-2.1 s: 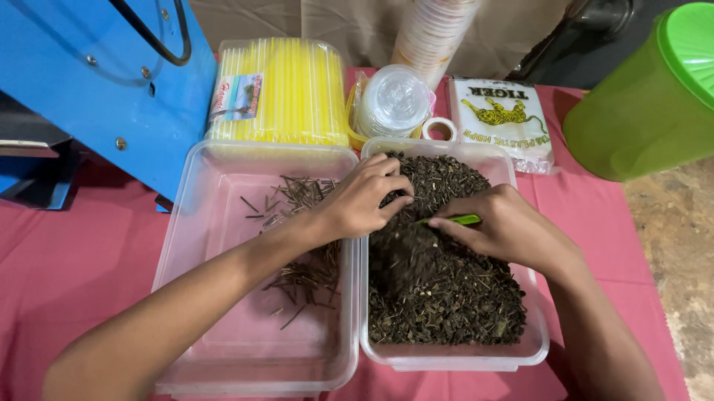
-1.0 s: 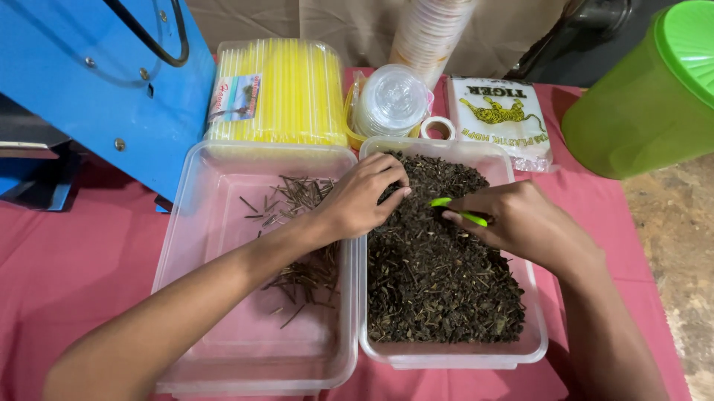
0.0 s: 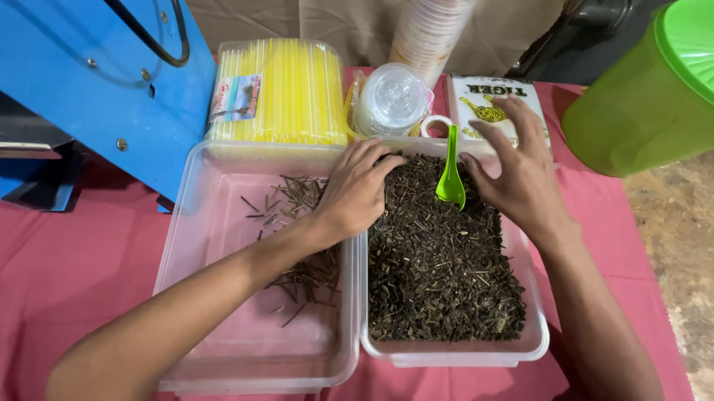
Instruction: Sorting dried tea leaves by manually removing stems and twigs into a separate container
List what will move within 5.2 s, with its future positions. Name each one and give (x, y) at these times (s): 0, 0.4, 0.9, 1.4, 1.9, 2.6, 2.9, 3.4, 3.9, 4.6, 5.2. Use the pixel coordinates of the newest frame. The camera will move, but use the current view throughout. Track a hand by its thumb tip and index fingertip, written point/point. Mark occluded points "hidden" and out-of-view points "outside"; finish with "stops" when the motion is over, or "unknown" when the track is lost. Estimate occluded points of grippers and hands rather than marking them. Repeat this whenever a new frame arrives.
left hand: (375, 181)/(402, 162) (386, 183)/(405, 158) (397, 182)/(401, 181) (411, 197)/(405, 189) (411, 189)/(417, 184) (400, 178)/(409, 173) (403, 183)/(412, 175) (399, 178)/(413, 166) (397, 174)/(406, 164) (395, 170)/(405, 163) (392, 168)/(397, 153)
right hand: (466, 156)/(472, 126) (413, 204)/(410, 190) (408, 185)/(401, 178) (413, 196)/(407, 180) (413, 196)/(404, 160) (415, 190)/(409, 161) (412, 189)/(405, 163) (419, 185)/(413, 175) (430, 170)/(414, 147) (426, 194)/(426, 183) (428, 168)/(417, 153)

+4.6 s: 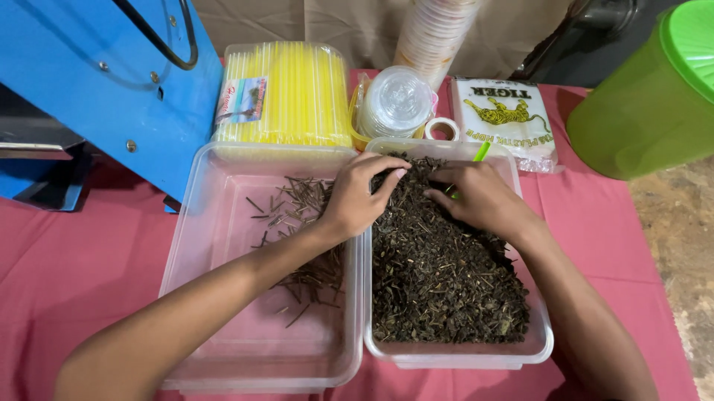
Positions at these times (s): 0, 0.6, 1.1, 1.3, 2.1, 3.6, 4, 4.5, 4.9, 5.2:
left hand: (399, 172)/(409, 165) (395, 171)/(400, 156) (391, 162)/(392, 158) (391, 163)/(397, 158) stops
right hand: (429, 196)/(429, 185) (431, 170)/(420, 156) (407, 194)/(400, 190) (412, 220)/(405, 219) (420, 220)/(412, 195) (423, 174)/(417, 164) (413, 196)/(404, 189) (422, 195)/(407, 179) (429, 183)/(409, 177) (423, 182)/(410, 174)

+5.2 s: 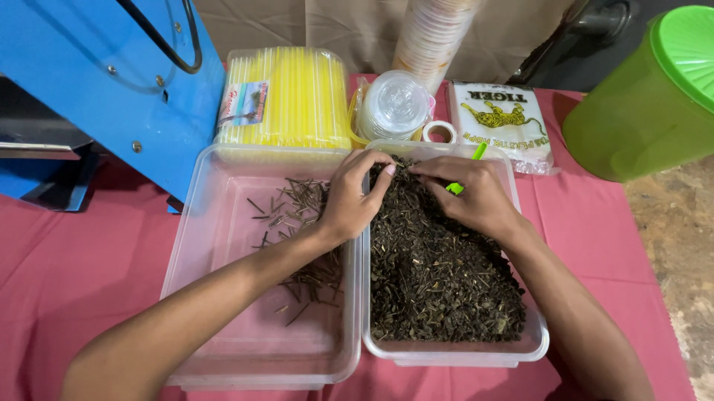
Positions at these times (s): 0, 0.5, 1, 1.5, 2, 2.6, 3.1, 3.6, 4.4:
right hand: (421, 182)/(408, 174) (404, 222)/(401, 192) (418, 173)/(411, 163) (414, 179)/(410, 174) (409, 192)/(403, 178) (400, 212)/(394, 194) (410, 204)/(404, 198) (410, 183)/(411, 181) (423, 206)/(391, 194)

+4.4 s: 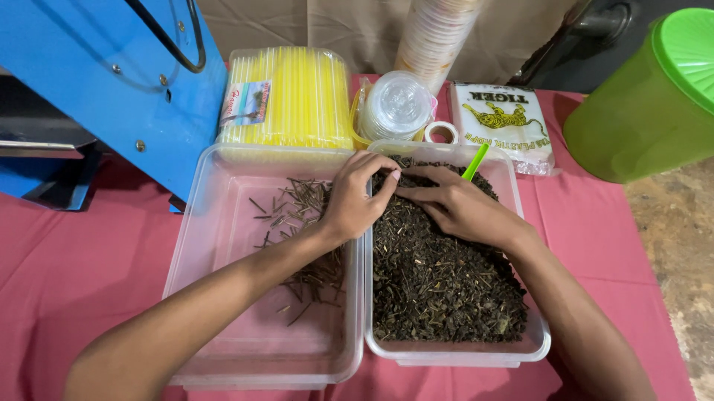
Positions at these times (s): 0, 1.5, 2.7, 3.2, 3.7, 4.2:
left hand: (394, 172)/(399, 172) (394, 173)/(399, 173) (403, 184)/(407, 179) stops
right hand: (425, 206)/(392, 194) (417, 208)/(409, 202) (416, 187)/(411, 182) stops

